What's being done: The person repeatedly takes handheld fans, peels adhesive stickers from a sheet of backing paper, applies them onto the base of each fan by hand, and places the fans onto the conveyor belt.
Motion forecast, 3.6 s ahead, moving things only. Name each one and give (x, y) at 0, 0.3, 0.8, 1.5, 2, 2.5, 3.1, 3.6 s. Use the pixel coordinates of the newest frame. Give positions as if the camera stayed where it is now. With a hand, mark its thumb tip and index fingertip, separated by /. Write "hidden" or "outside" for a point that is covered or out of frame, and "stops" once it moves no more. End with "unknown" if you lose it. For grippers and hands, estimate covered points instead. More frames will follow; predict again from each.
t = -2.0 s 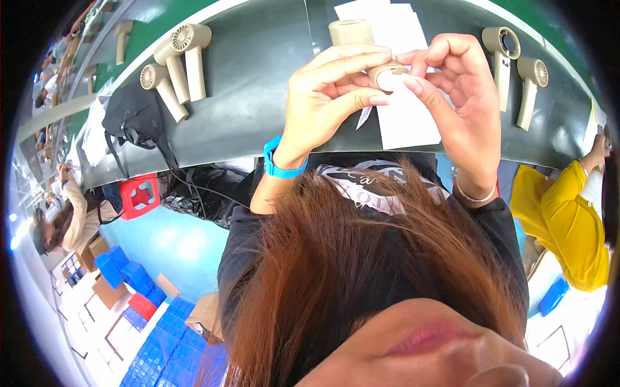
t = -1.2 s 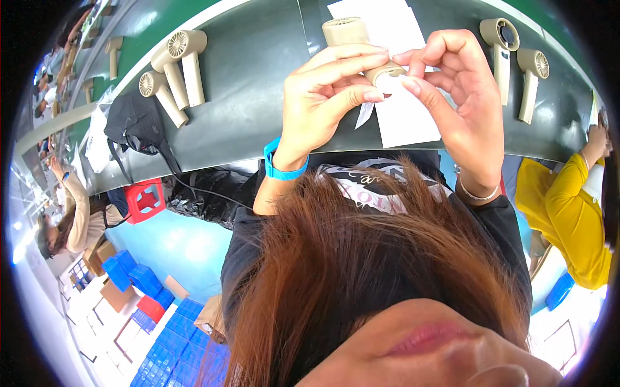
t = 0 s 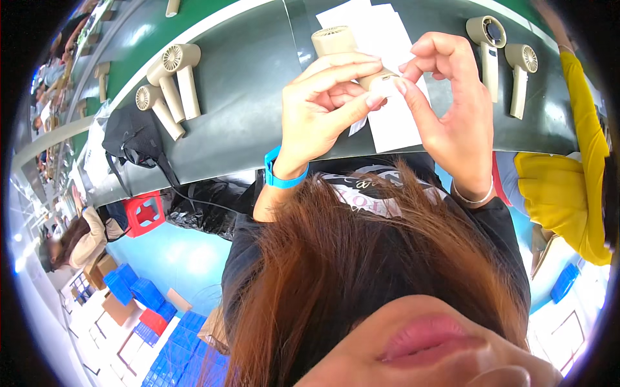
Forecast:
beige handheld fan: (351, 58) (345, 54) (356, 55) outside hidden hidden hidden hidden
beige handheld fan: hidden hidden outside outside outside (320, 2) (362, 1) (360, 29)
white sticker backing sheet: (392, 104) (392, 104) (392, 104) (392, 104) (392, 104) (385, 63) (387, 69) (376, 46)
small white oval sticker: (384, 87) (370, 86) (399, 100) hidden hidden hidden hidden hidden
left hand: (374, 98)/(375, 66) (366, 92)/(364, 60) (395, 116)/(381, 77) (313, 4)/outside outside outside outside (366, 52)/(367, 25)
right hand: (401, 84)/(412, 47) (405, 54)/(403, 20) (392, 56)/(364, 49) outside (386, 63)/(392, 27) (399, 42)/(394, 32) (393, 45)/(392, 39) (438, 58)/(442, 47)

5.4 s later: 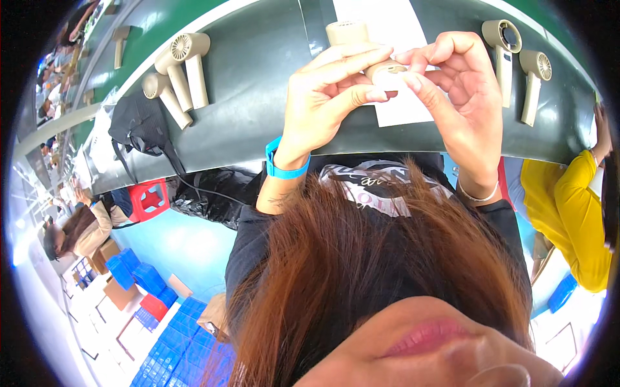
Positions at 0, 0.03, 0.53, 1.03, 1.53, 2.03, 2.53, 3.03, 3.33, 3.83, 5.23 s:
beige handheld fan: (363, 51) (362, 51) (363, 53) (357, 50) (357, 42) (364, 47) (360, 51) (341, 37) outside hidden hidden
white sticker backing sheet: (392, 44) (392, 44) (392, 44) (392, 44) (392, 44) (392, 44) (392, 44) (392, 44) (392, 44) (375, 31) (332, 56)
small white oval sticker: (389, 80) (388, 80) (390, 83) (384, 83) (385, 74) (393, 80) (390, 83) (354, 72) outside hidden hidden
left hand: (381, 95)/(385, 49) (381, 95)/(384, 50) (383, 92)/(386, 58) (382, 94)/(384, 61) (381, 86)/(383, 53) (386, 90)/(388, 58) (386, 94)/(388, 62) (355, 80)/(352, 48) outside outside (367, 81)/(343, 27)
right hand: (411, 78)/(432, 56) (409, 78)/(431, 55) (409, 82)/(428, 51) (410, 80)/(430, 52) (403, 76)/(437, 53) (411, 83)/(448, 63) (412, 84)/(443, 61) (403, 54)/(401, 20) (390, 75)/(386, 40) (394, 73)/(384, 37) (372, 51)/(371, 45)

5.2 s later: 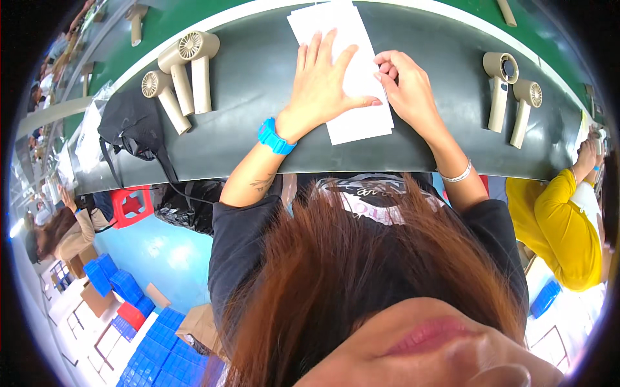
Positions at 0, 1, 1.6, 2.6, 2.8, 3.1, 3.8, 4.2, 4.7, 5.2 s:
beige handheld fan: hidden outside (366, 49) (365, 75) (367, 74) (369, 73) (370, 74) (369, 74) (370, 75) (373, 79)
left hand: (372, 101)/(356, 46) (376, 97)/(352, 45) (372, 77)/(370, 49) (380, 119)/(385, 78) (382, 114)/(389, 78) (382, 110)/(393, 80) (381, 110)/(393, 80) (382, 113)/(393, 81) (384, 112)/(395, 84) (385, 115)/(394, 88)
right hand: (380, 72)/(380, 67) outside (366, 90)/(403, 20) (410, 106)/(433, 68) (412, 105)/(436, 67) (414, 104)/(438, 69) (413, 104)/(437, 71) (414, 104)/(438, 72) (413, 108)/(436, 75) (417, 109)/(442, 73)

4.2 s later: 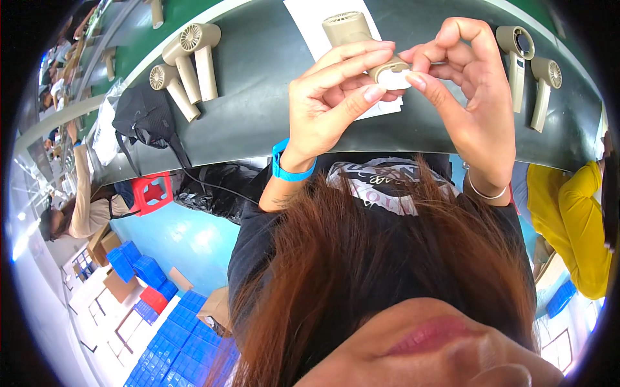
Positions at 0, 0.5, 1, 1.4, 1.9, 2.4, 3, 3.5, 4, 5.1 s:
beige handheld fan: (362, 47) (363, 49) (365, 52) (368, 50) (341, 35) outside hidden hidden hidden hidden
beige handheld fan: hidden hidden hidden hidden hidden hidden outside (315, 50) (343, 43) (360, 36)
white sticker backing sheet: (347, 55) (347, 55) (347, 55) (347, 55) (347, 55) (347, 55) (347, 55) (347, 55) (362, 53) (351, 49)
small white oval sticker: (394, 79) (394, 82) (397, 87) (398, 86) (352, 66) hidden hidden hidden hidden hidden
left hand: (378, 88)/(388, 53) (382, 86)/(391, 56) (384, 90)/(390, 60) (389, 90)/(393, 62) (358, 71)/(340, 48) (336, 35)/(325, 8) (311, 14)/outside (322, 23)/(337, 28) (348, 19)/(367, 27) (372, 68)/(366, 34)
right hand: (412, 76)/(433, 38) (412, 80)/(431, 41) (416, 81)/(438, 39) (418, 81)/(439, 44) (358, 56)/(335, 39) outside outside (386, 64)/(382, 51) (392, 58)/(393, 51) (433, 71)/(450, 44)

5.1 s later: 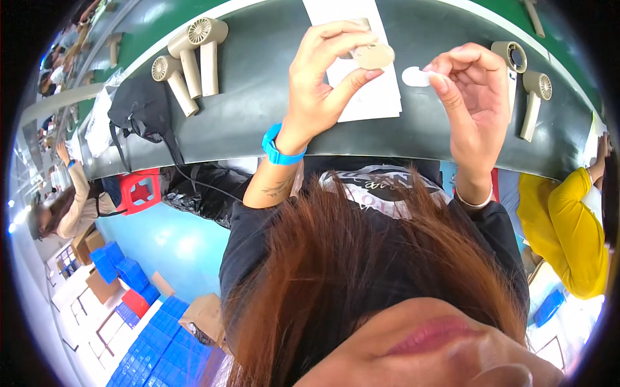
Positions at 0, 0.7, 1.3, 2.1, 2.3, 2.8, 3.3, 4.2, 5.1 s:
beige handheld fan: (364, 45) (371, 52) (373, 52) (376, 51) (374, 51) (371, 51) (351, 18) outside hidden
beige handheld fan: outside outside outside outside outside outside outside hidden (263, 66)
small white oval sticker: (417, 76) (394, 78) (396, 79) (403, 83) (403, 84) (404, 82) (389, 67) hidden hidden
left hand: (377, 73)/(376, 40) (385, 93)/(392, 54) unknown
right hand: (435, 78)/(452, 54) (414, 78)/(442, 51) (415, 79)/(444, 53) (417, 81)/(443, 56) (419, 82)/(442, 55) (430, 69)/(446, 41) (379, 47)/(360, 20) outside (381, 18)/(376, 6)

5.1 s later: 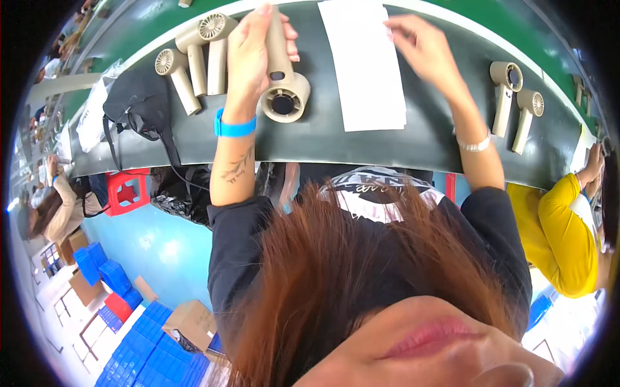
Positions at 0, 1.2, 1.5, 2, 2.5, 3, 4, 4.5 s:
beige handheld fan: (280, 70) (343, 59) (374, 50) (381, 64) (384, 63) (385, 64) (391, 65) (390, 65)
small white oval sticker: hidden (418, 74) (445, 87) (407, 94) stops
left hand: (265, 10)/(285, 22) (331, 0)/(357, 7) (389, 65)/(389, 33) (389, 98)/(395, 65) (393, 104)/(401, 67) (393, 103)/(402, 67) (401, 105)/(409, 74) (401, 103)/(406, 72)
right hand: (392, 35)/(389, 23) (425, 77)/(425, 73) (458, 89)/(464, 79) (425, 96)/(446, 69) (427, 93)/(448, 69) (427, 94)/(447, 74) stops

